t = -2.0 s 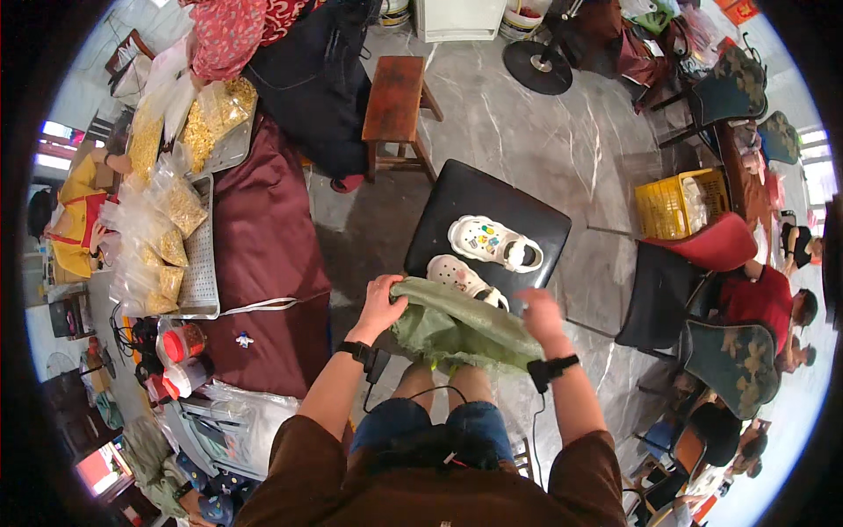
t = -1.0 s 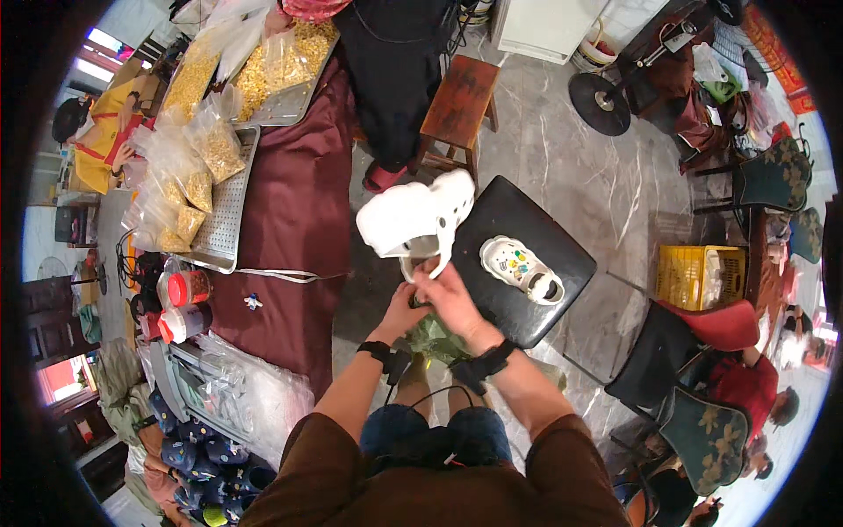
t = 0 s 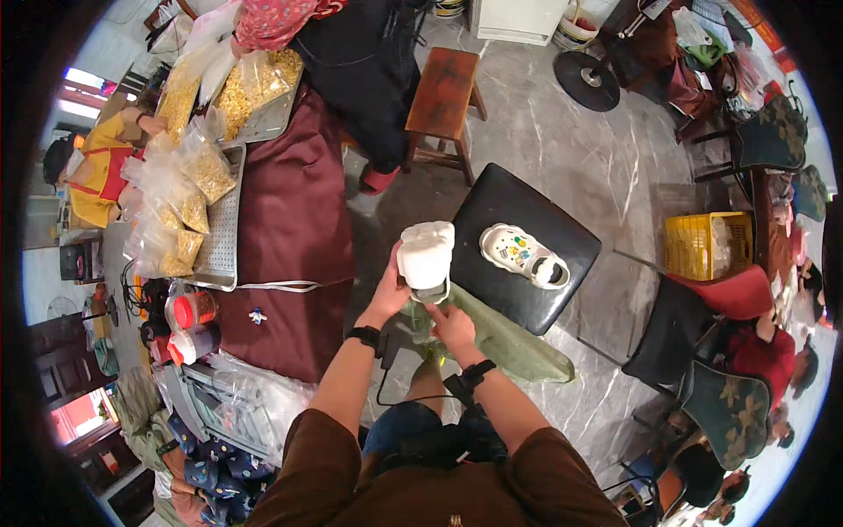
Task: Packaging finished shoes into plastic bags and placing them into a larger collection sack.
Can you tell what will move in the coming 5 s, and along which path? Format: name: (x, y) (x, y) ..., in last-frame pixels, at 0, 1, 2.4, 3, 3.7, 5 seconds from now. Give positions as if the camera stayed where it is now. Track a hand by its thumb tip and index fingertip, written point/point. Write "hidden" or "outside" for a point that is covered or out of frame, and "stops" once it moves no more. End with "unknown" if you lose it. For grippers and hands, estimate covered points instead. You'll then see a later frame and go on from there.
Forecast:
green woven sack: (501, 343) (470, 340) (481, 349) (473, 344) (450, 330) (464, 344)
white clog with charms: (524, 256) (544, 275) hidden (617, 321) (548, 346) (559, 354)
left hand: (417, 284)/(403, 240) (522, 411)/(525, 397) (550, 392)/(538, 377) (553, 367)/(538, 351) (542, 371)/(526, 350) (451, 423)/(445, 417)
right hand: (429, 310)/(443, 319) (559, 300)/(556, 281) (565, 350)/(572, 332) (646, 338)/(645, 333) (559, 368)/(556, 362) (663, 353)/(663, 350)

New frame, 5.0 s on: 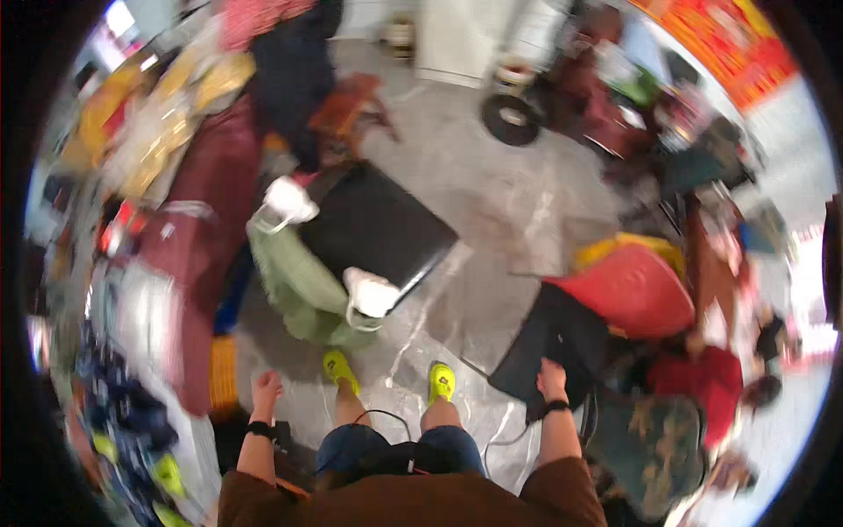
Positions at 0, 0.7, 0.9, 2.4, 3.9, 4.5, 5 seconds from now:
red-backed chair with black seat: (593, 316) (593, 316) (593, 316) (538, 352) (496, 400) (484, 407) (508, 398)
left hand: (288, 372)/(288, 367) (370, 472)/(362, 466) (384, 489)/(377, 483) outside (287, 454)/(281, 440) (238, 431)/(236, 419) (222, 419)/(222, 407)
right hand: (548, 368)/(549, 366) (640, 314)/(641, 303) (595, 370)/(593, 373) (466, 387)/(449, 388) (581, 425)/(625, 411) (402, 398)/(400, 395) (421, 392)/(425, 386)

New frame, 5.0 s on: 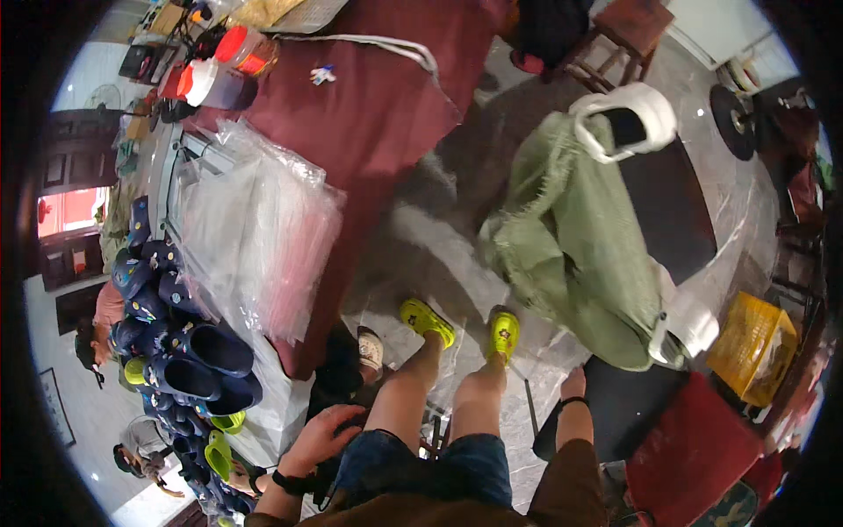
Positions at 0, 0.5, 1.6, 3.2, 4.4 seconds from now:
red-backed chair with black seat: (659, 428) (594, 406) hidden (603, 363) hidden
left hand: (359, 431)/(359, 409) (273, 390)/(273, 368) (268, 337)/(266, 319) (325, 335)/(323, 325) (329, 379)/(325, 369)
right hand: (566, 382)/(570, 375) (481, 369)/(485, 363) (469, 237)/(475, 228) (618, 336)/(629, 332) (467, 216)/(477, 210)

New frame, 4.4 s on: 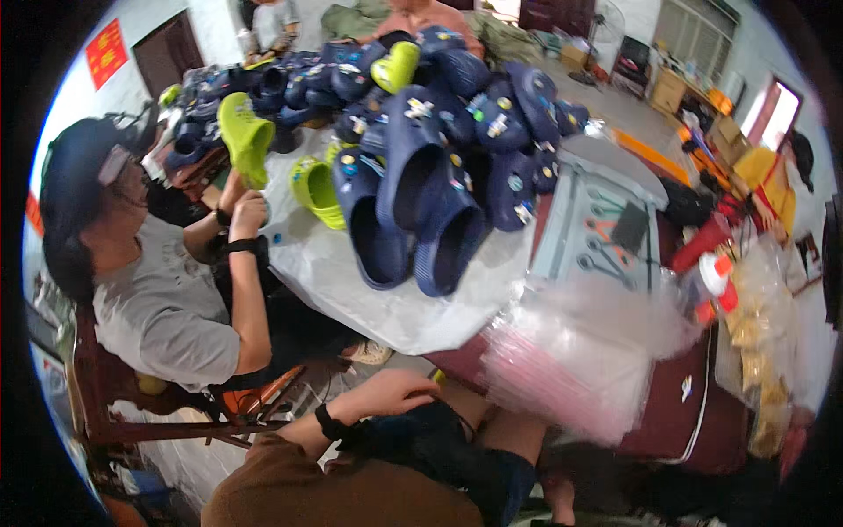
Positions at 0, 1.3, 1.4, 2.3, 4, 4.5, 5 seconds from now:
left hand: (430, 402)/(437, 392) (388, 413)/(387, 417) (383, 417)/(384, 420) (310, 402)/(317, 394) (459, 388)/(473, 357) stops
right hand: (546, 478)/(549, 482) (533, 468)/(541, 473) (533, 487)/(540, 492) (554, 433)/(546, 441) unknown

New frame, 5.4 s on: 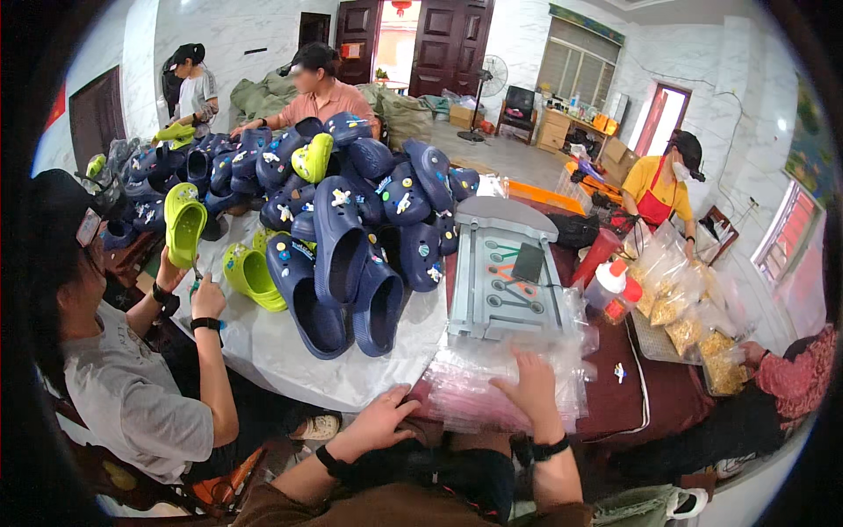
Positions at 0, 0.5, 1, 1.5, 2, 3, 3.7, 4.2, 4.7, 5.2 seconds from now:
clear plastic bag: hidden (504, 363) (517, 368) (554, 361) (547, 312) (506, 341) (500, 334) (508, 338) (501, 333) (485, 319)
navy clog with charms: (340, 240) (340, 240) (340, 240) (340, 240) (340, 240) (340, 240) (340, 240) (348, 254) (545, 415) (538, 410)
left hand: (412, 432)/(418, 403) (434, 414)/(438, 384) (480, 420)/(498, 388) (479, 420)/(496, 390) (476, 420)/(492, 387) (463, 407)/(475, 369) (480, 407)/(481, 383) (480, 413)/(485, 388) (478, 390)/(478, 373) (475, 366)/(484, 340)
right hand: (494, 382)/(515, 346) (515, 363)/(527, 334) (524, 355)/(529, 349) (553, 383)/(561, 390) (565, 394)/(570, 398) (502, 387)/(512, 367) (335, 306)/(354, 280) (378, 313)/(390, 300) (607, 484)/(604, 456) (572, 481)/(578, 464)

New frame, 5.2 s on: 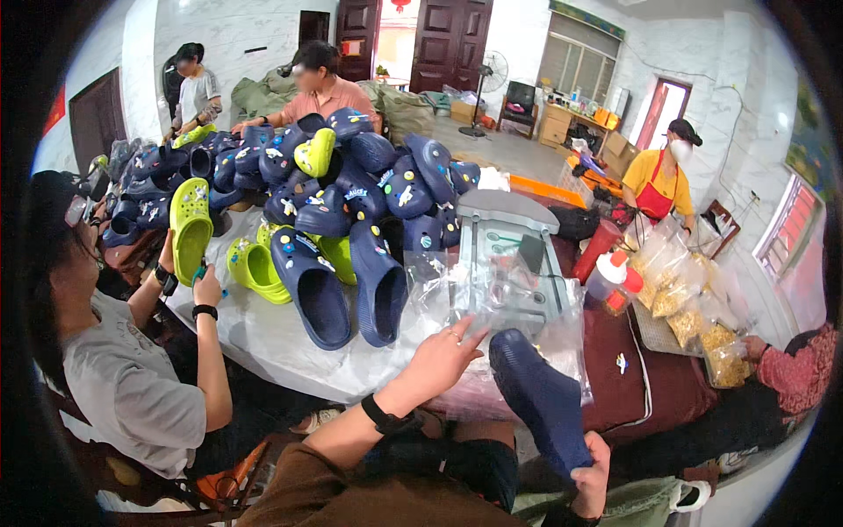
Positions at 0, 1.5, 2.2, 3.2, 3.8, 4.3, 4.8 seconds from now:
clear plastic bag: (487, 310) (415, 266) (498, 320) (500, 310) (503, 315) (501, 297) (547, 312)
navy clog with charms: (540, 399) (504, 377) (507, 324) (520, 303) (522, 303) (511, 278) hidden
navy clog with charms: (378, 283) (378, 283) (378, 283) (378, 283) (378, 272) (388, 260) (495, 303)
left hand: (479, 356)/(487, 330) (463, 355)/(490, 323) (495, 428)/(538, 410) (433, 351)/(435, 321) (387, 326)/(361, 292) (365, 334)/(349, 299) (467, 384)/(450, 343)
right hand: (574, 472)/(581, 455) (575, 424)/(539, 398) (502, 416)/(510, 397) (506, 354)/(513, 351) (491, 368)/(499, 359) (508, 312)/(510, 306) (526, 375)/(531, 343)

